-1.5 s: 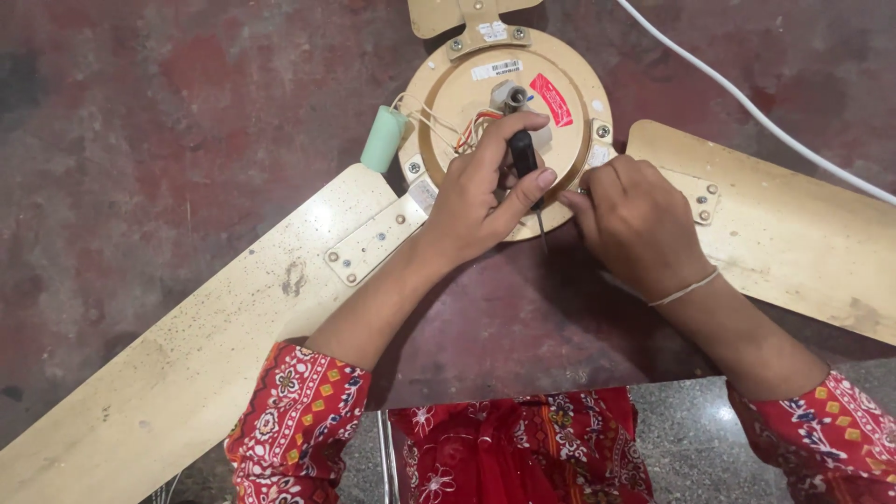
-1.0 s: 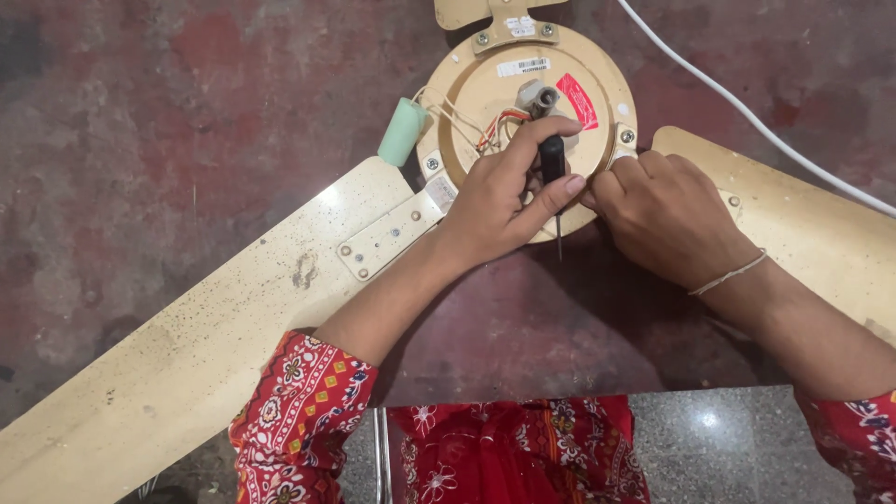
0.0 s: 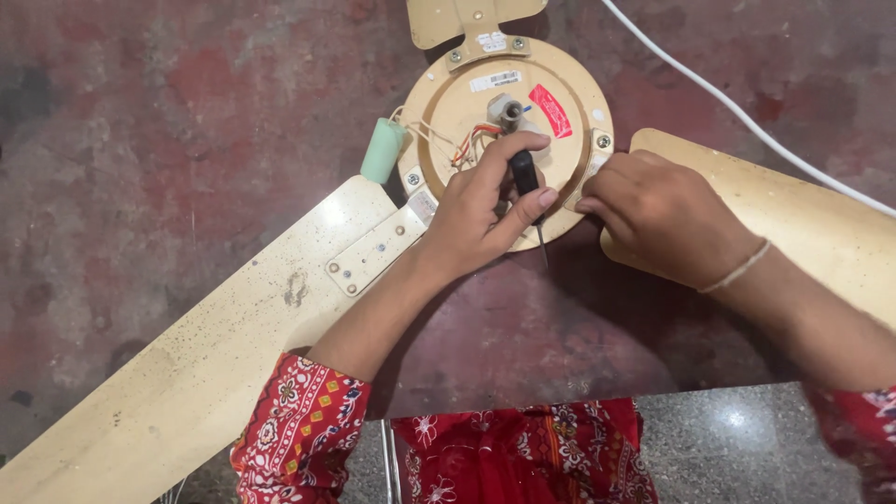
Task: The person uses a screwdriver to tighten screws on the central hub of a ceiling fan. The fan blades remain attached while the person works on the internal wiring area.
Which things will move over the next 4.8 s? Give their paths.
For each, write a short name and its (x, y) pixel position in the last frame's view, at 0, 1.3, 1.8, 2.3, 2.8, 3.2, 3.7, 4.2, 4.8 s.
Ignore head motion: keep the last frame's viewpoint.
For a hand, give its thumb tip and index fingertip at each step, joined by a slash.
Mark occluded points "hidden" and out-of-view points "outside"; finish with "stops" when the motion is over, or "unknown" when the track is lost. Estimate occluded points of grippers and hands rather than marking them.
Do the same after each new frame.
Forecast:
black-handled screwdriver: (529, 189) (631, 157) (615, 165) (655, 182) (652, 174) (641, 173) (661, 182) (658, 163) (651, 180)
left hand: (550, 194)/(541, 138) (664, 186)/(653, 123) (662, 173)/(604, 145) (642, 202)/(702, 131) (621, 179)/(681, 120) (644, 195)/(643, 146) (638, 190)/(673, 156) (661, 176)/(652, 139) (635, 193)/(681, 141)
right hand: (591, 208)/(597, 199) (602, 203)/(600, 186) (576, 211)/(586, 191) (581, 201)/(589, 160) (579, 218)/(602, 200) (574, 212)/(594, 189) (583, 214)/(599, 198) (569, 215)/(593, 185) (578, 201)/(593, 179)

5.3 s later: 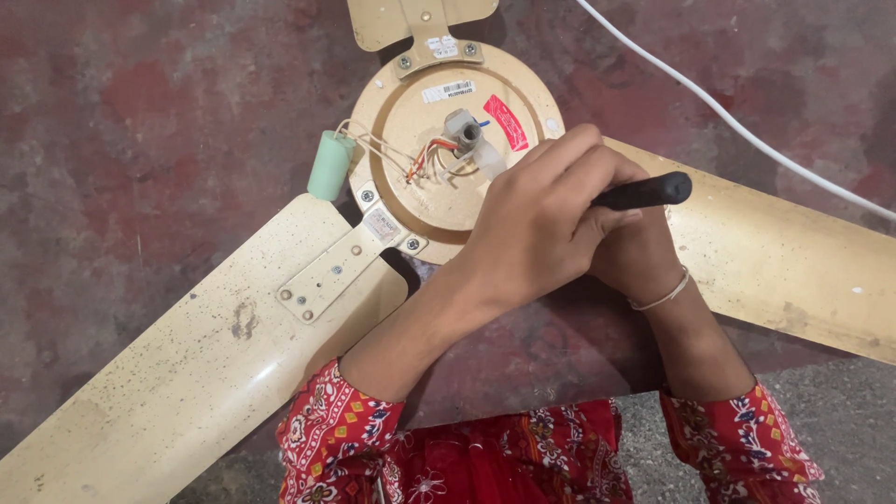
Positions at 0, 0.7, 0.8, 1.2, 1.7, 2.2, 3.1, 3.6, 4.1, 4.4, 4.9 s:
black-handled screwdriver: (624, 196) (492, 131) (483, 134) (485, 130) (488, 133) (491, 136) (597, 153) (615, 168) (608, 188) (602, 187) (598, 173)
left hand: (625, 211)/(625, 179) (512, 136)/(481, 112) (494, 119)/(468, 93) (507, 127)/(481, 111) (513, 134)/(485, 108) (517, 137)/(492, 109) (592, 185)/(595, 111) (581, 195)/(602, 145) (594, 210)/(606, 148) (615, 218)/(626, 154) (606, 194)/(622, 136)
right hand: (554, 210)/(566, 183) (535, 217)/(563, 204) (528, 217)/(563, 214) (529, 205)/(561, 222) (556, 221)/(560, 220) (534, 226)/(552, 211) (574, 198)/(582, 193) (573, 201)/(579, 189) (567, 214)/(569, 195) (567, 214)/(574, 194) (573, 212)/(576, 201)

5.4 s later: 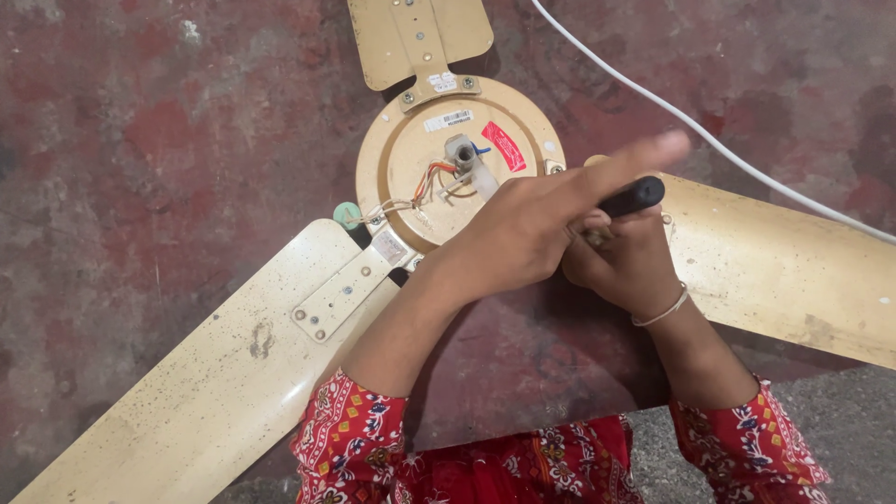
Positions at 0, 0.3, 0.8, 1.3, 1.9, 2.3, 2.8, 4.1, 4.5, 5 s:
black-handled screwdriver: (616, 203) (604, 201) (600, 213) (606, 207) (619, 209) (620, 214) (615, 214) (626, 216) stops
left hand: (583, 214)/(658, 153) (593, 207)/(647, 190) (619, 265)/(643, 213) (618, 242)/(640, 199) (603, 214)/(655, 192) (596, 213)/(664, 193) (629, 239)/(666, 193) (631, 235)/(677, 203) (602, 218)/(669, 198) (626, 252)/(670, 193)
right hand: (565, 230)/(568, 207) (560, 225)/(565, 209) (559, 240)/(564, 203) (570, 234)/(573, 219) (581, 233)/(572, 210) (580, 235)/(570, 208) (559, 222)/(563, 188) (550, 218)/(564, 174) (567, 229)/(571, 209) (563, 240)/(566, 206)

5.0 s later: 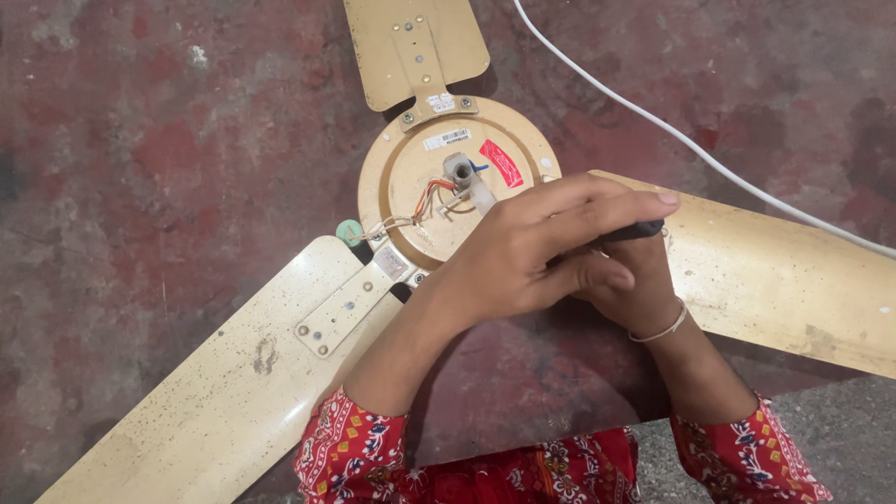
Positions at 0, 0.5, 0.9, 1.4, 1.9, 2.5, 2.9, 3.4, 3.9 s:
black-handled screwdriver: (619, 234) (617, 232) (611, 225) (612, 228) (614, 236) (620, 216) (622, 223) (621, 221) (626, 231)
left hand: (620, 269)/(660, 213) (621, 251)/(665, 211) (588, 230)/(663, 201) (605, 237)/(661, 210) (610, 246)/(659, 229) (635, 245)/(658, 195) (631, 244)/(657, 202) (632, 243)/(650, 204) (629, 246)/(671, 209)
right hand: (560, 254)/(562, 221) (563, 241)/(568, 208) (567, 240)/(566, 207) (562, 241)/(561, 211) (569, 257)/(567, 233) (568, 263)/(558, 229) (566, 260)/(559, 224) (556, 258)/(552, 225) (557, 241)/(569, 202)

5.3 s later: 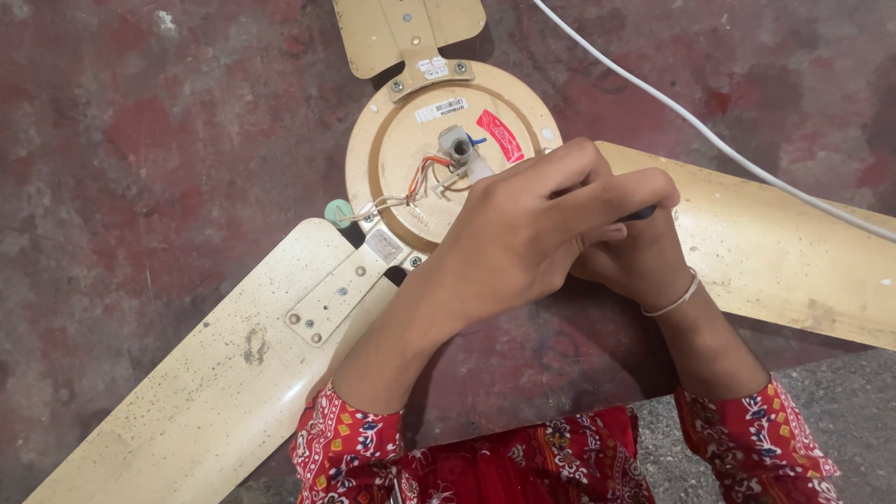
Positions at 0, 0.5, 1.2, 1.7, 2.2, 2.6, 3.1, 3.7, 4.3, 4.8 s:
black-handled screwdriver: (630, 214) (624, 182) (629, 189) (615, 183) (615, 188) (636, 171) (614, 187) (643, 186) (624, 195) (637, 196)
left hand: (615, 226)/(664, 198) (612, 226)/(689, 191) (616, 224)/(678, 210) (618, 213)/(672, 203) (619, 224)/(676, 206) (619, 209)/(671, 180) (627, 218)/(672, 191) (624, 234)/(691, 198) (628, 228)/(689, 219) (600, 242)/(654, 226)
right hand: (552, 230)/(568, 196) (556, 220)/(563, 184) (554, 222)/(564, 190) (553, 224)/(566, 190) (551, 229)/(568, 188) (557, 230)/(568, 196) (558, 230)/(571, 187) (590, 222)/(586, 206) (562, 229)/(563, 189) (562, 240)/(565, 214)

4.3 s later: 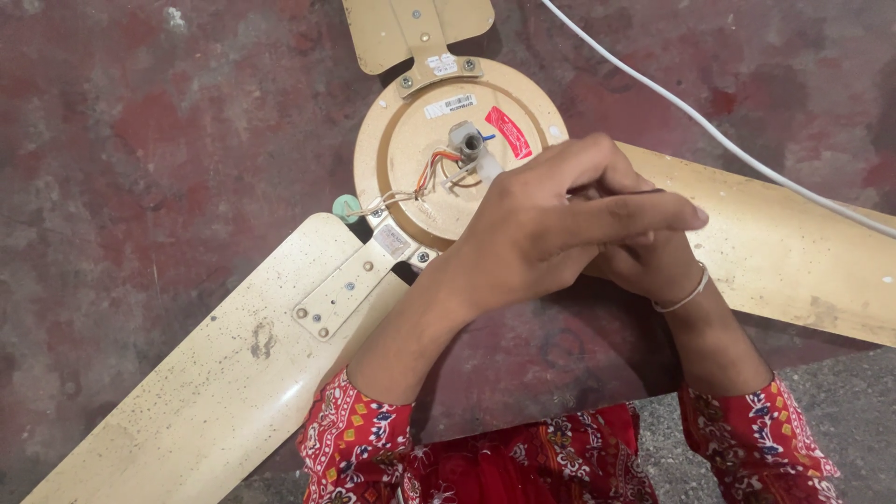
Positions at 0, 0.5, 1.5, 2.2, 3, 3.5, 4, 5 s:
black-handled screwdriver: (630, 195) (643, 195) (634, 208) (629, 212) (657, 197) (634, 225) (634, 215) (650, 219)
left hand: (635, 227)/(699, 220) (606, 241)/(662, 226) (647, 273)/(702, 239) (606, 249)/(686, 244) (604, 236)/(665, 225) (633, 266)/(675, 224) (616, 226)/(683, 229) (621, 231)/(665, 213)
right hand: (565, 227)/(567, 187) (565, 238)/(569, 213) (583, 250)/(580, 211) (569, 247)/(576, 190) (581, 230)/(583, 202) (573, 236)/(575, 208) (562, 234)/(576, 188) (562, 236)/(588, 206)

